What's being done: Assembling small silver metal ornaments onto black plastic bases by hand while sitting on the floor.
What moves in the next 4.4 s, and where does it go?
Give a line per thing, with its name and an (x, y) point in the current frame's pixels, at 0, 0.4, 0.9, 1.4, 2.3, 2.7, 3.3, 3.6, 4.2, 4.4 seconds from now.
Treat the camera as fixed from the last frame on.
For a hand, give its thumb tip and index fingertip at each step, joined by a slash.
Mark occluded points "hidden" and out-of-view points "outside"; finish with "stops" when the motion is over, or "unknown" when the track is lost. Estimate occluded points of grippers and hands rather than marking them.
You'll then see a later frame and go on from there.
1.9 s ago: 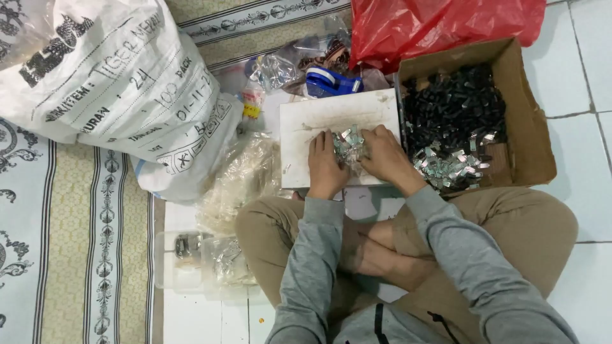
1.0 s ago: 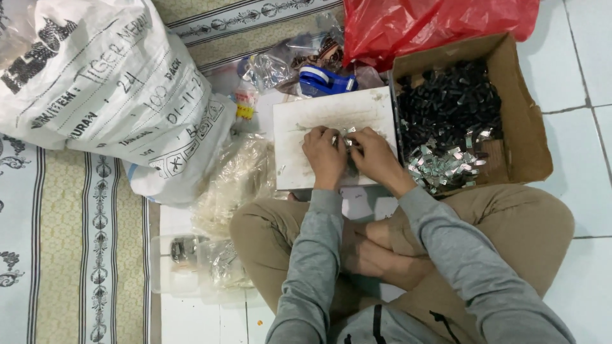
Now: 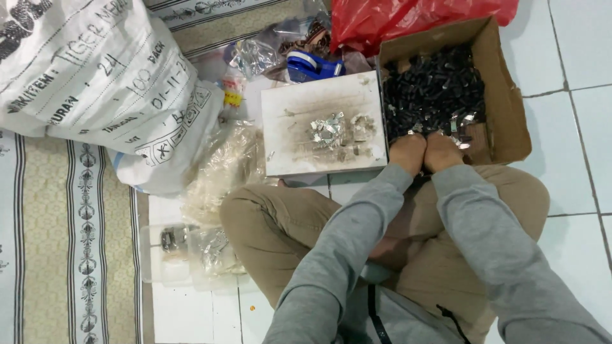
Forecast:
pinch of silver metal pieces: hidden hidden (430, 152) (410, 134) hidden hidden hidden hidden hidden hidden
pinch of silver metal pieces: hidden hidden hidden hidden hidden hidden hidden hidden (427, 131) (397, 124)
left hand: (413, 145)/(414, 145) (415, 139)/(416, 146) (420, 151)/(422, 147) (400, 140)/(404, 134) (308, 158)/(297, 132) (316, 150)/(312, 132) (415, 145)/(417, 148) (420, 145)/(421, 151) (420, 132)/(423, 129) (393, 126)/(394, 121)
right hand: (432, 143)/(433, 147) (434, 136)/(431, 143) (437, 162)/(438, 153) (417, 132)/(413, 126) (343, 149)/(344, 117) (358, 130)/(349, 112) (447, 145)/(446, 147) (443, 139)/(440, 144) (433, 132)/(432, 126) (403, 125)/(405, 115)

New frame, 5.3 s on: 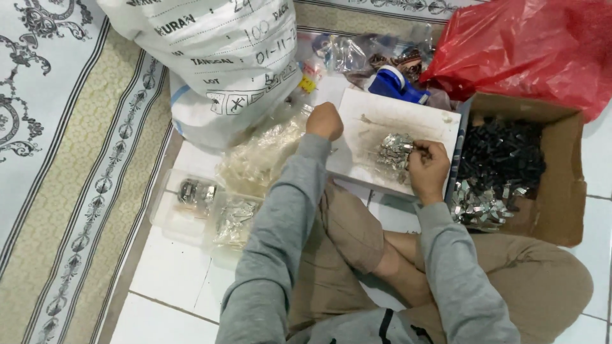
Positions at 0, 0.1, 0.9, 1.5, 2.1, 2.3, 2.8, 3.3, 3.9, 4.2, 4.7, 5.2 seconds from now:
pile of small silver metal pieces: (396, 151) (397, 149) (405, 147) (407, 159) (358, 158) stops
small clear plastic bag: hidden hidden hidden (343, 111) (378, 132) (378, 137) (384, 143) (390, 141) (388, 140) (393, 144) (397, 145) (393, 140)
left hand: (332, 121)/(332, 120) (320, 131)/(318, 130) (321, 132)/(320, 134) (342, 123)/(343, 126) (370, 134)/(370, 135) (376, 138)/(363, 110) (378, 148)/(380, 144) (383, 142)/(384, 141) (379, 136)/(377, 115) (387, 140)/(389, 112) (391, 142)/(391, 116) (386, 134)/(385, 115)
right hand: (415, 155)/(412, 144) (417, 153)/(414, 145) (418, 151)/(417, 145) (414, 151)/(417, 146) (385, 138)/(384, 141) (390, 138)/(389, 146) (385, 147)/(386, 151) (394, 144)/(395, 139) (394, 144)/(397, 130) (400, 143)/(400, 135) (404, 142)/(403, 136) (402, 145)/(403, 139)

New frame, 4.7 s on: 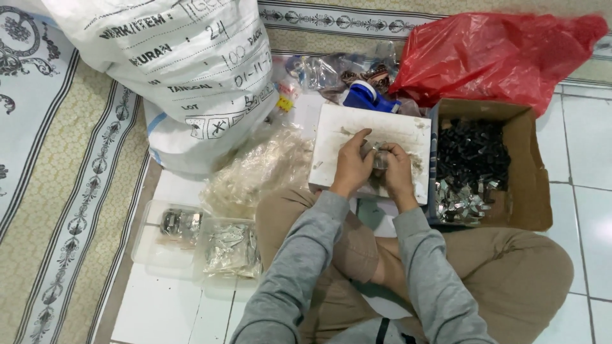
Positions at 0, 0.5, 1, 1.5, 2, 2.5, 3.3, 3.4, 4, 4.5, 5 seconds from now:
small clear plastic bag: (377, 157) (372, 152) (370, 152) (366, 151) (366, 146) (367, 149) (369, 149) (371, 146) (370, 148) (375, 150) (373, 152)
left hand: (372, 154)/(369, 130) (367, 147)/(364, 129) (360, 145)/(357, 130) (357, 145)/(352, 129) (363, 138)/(354, 127) (360, 154)/(361, 151) (366, 157)/(367, 145) (369, 155)/(370, 137) (373, 155)/(372, 135) (380, 163)/(374, 127) (376, 160)/(376, 134)
right hand: (383, 154)/(381, 148) (380, 157)/(381, 151) (381, 157)/(376, 145) (374, 155)/(372, 146) (371, 153)/(374, 143) (368, 162)/(367, 138) (376, 152)/(375, 145) (381, 150)/(380, 142) (383, 145)/(385, 141) (380, 148)/(379, 141) (377, 151)/(378, 146)

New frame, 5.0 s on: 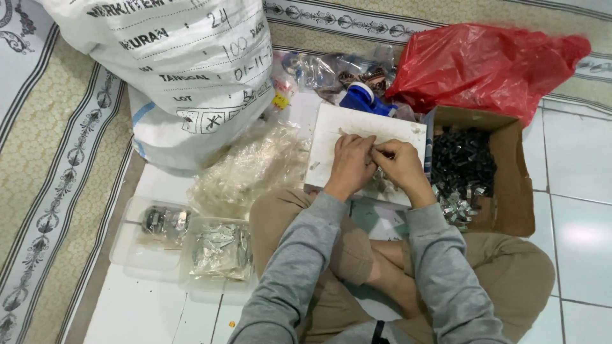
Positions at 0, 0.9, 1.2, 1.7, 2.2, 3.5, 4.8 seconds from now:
pile of small silver metal pieces: (380, 177) (371, 158) (368, 162) (369, 164) (376, 166) stops
small clear plastic bag: (370, 155) (352, 149) (356, 150) (358, 152) (363, 149) (364, 148) (359, 144)
left hand: (373, 163)/(374, 138) (353, 160)/(350, 140) (356, 162)/(352, 142) (358, 162)/(355, 142) (366, 160)/(360, 139) (368, 155)/(361, 138) (362, 151)/(355, 136)
right hand: (374, 154)/(374, 149) (372, 171)/(379, 142) (369, 174)/(364, 155) (376, 162)/(368, 156) (385, 141)/(389, 132) (378, 145)/(370, 135) (374, 172)/(373, 149)

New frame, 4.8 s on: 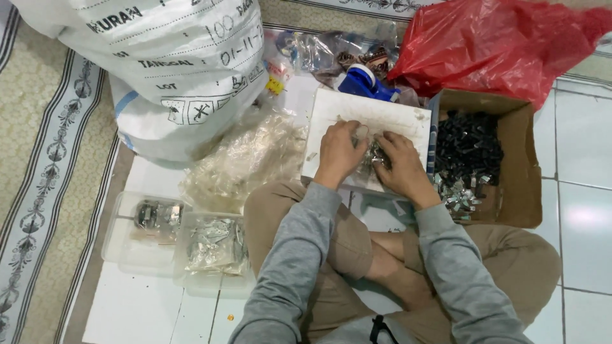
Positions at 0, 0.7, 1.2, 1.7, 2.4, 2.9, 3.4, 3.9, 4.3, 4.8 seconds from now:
small clear plastic bag: (361, 135) (362, 137) (364, 136) (363, 137) (359, 134) (358, 134) (359, 135) (360, 137) (358, 135) (348, 128)
left hand: (364, 142)/(357, 125) (366, 146)/(359, 126) (366, 147)/(361, 126) (366, 145)/(362, 126) (364, 142)/(357, 123) (361, 141)/(355, 123) (360, 143)/(353, 124) (360, 146)/(356, 125) (361, 143)/(355, 124) (353, 137)/(345, 118)
right hand: (375, 164)/(376, 140) (380, 144)/(376, 139) (381, 132)/(375, 125) (375, 135)/(370, 125) (387, 131)/(387, 119) (371, 157)/(374, 141) (377, 146)/(376, 142) (377, 130)/(374, 129) (365, 126)/(358, 120) (368, 175)/(391, 136)

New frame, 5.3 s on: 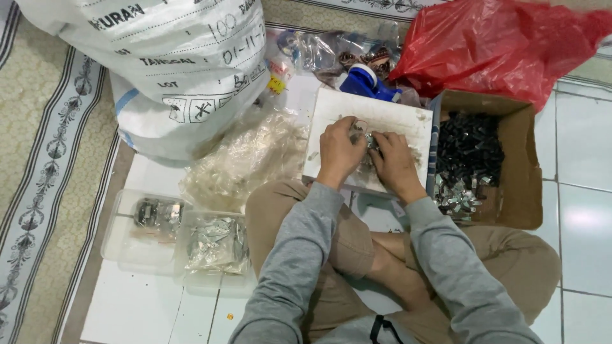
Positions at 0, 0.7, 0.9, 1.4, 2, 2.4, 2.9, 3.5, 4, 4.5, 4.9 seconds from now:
small clear plastic bag: (358, 131) (359, 133) (360, 133) (359, 133) (363, 134) (363, 134) (348, 121) (352, 128) (354, 135) (358, 136) (361, 137)
right hand: (370, 153)/(372, 134) (373, 150)/(373, 142) (376, 148)/(378, 141) (369, 128)/(373, 123) (372, 138)/(373, 131) (376, 126)/(378, 118) (379, 119)/(380, 115) (365, 153)/(363, 146) (379, 163)/(385, 147) (376, 160)/(375, 138) (376, 157)/(377, 145)

